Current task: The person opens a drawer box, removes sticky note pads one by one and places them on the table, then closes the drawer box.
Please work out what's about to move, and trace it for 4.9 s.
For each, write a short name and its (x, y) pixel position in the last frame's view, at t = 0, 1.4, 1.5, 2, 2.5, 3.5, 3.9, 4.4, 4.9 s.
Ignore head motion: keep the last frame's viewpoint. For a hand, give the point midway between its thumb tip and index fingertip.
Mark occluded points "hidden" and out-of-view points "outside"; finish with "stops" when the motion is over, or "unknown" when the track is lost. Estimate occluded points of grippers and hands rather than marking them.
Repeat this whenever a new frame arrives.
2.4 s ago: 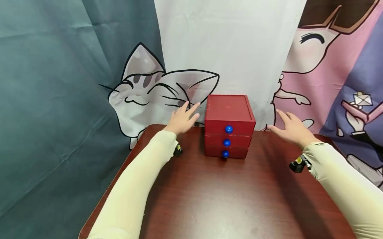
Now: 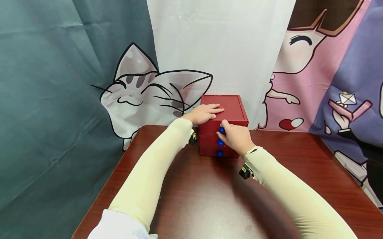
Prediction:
red drawer with blue knob: (222, 129) (222, 136) (222, 136) (223, 139) (223, 142) (223, 146) stops
right hand: (220, 131) (221, 137) (221, 138) (222, 141) (222, 144) (223, 150) stops

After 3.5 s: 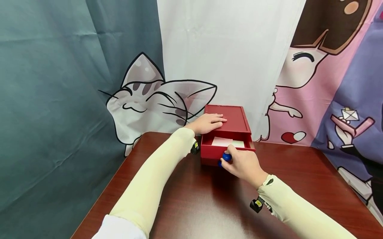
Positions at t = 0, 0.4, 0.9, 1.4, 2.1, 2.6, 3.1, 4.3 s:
right hand: (225, 159) (226, 159) (226, 158) (226, 159) (225, 157) (225, 143) (224, 146) (222, 148)

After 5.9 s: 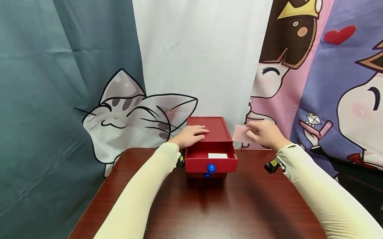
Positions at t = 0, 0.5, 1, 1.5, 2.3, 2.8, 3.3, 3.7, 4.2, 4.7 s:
pink sticky note pad: (242, 134) (248, 144) (244, 161) (243, 171) (243, 167) stops
right hand: (248, 131) (251, 145) (247, 164) (247, 177) (245, 176) (240, 154) (225, 142) (218, 151) (216, 159) (216, 159)

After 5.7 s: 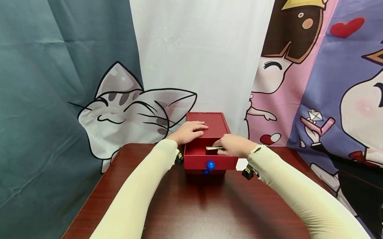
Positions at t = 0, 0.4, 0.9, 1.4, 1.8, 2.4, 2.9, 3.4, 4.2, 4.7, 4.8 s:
pale green sticky note pad: (215, 148) (214, 147) (221, 139) (240, 132) (254, 144) (262, 160) (264, 168) (262, 165) stops
right hand: (214, 152) (217, 149) (226, 138) (248, 131) (260, 144) (268, 162) (270, 173) (266, 170) (261, 158) (235, 155) (227, 160)

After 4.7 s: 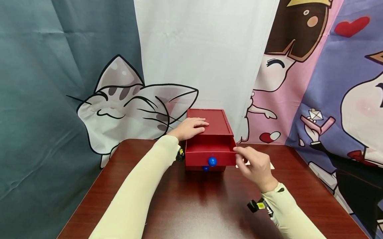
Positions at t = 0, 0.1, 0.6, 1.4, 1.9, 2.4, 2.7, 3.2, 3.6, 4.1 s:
red drawer with blue knob: (212, 159) (212, 159) (211, 158) (209, 143) stops
red drawer with blue knob: hidden hidden hidden (207, 155) (207, 155) (207, 155) (207, 156) (207, 159) (208, 164) (209, 171)
right hand: (237, 153) (229, 158) (210, 163) (207, 146) (207, 144) (210, 149) (206, 157) (207, 160) (207, 167) (208, 176)

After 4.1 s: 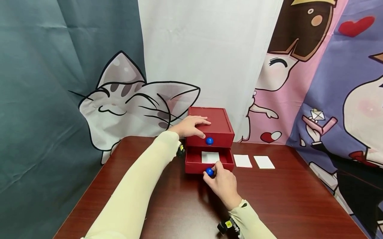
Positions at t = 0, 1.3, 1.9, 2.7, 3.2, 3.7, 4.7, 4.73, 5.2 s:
yellow-green sticky note pad with white top: (210, 157) (208, 158) (208, 158) (216, 156) (222, 151) (240, 149) (246, 175) (246, 176) (247, 179)
right hand: (209, 174) (210, 162) (210, 163) (218, 156) (228, 149) (249, 147) (253, 180) (253, 181) (253, 188)

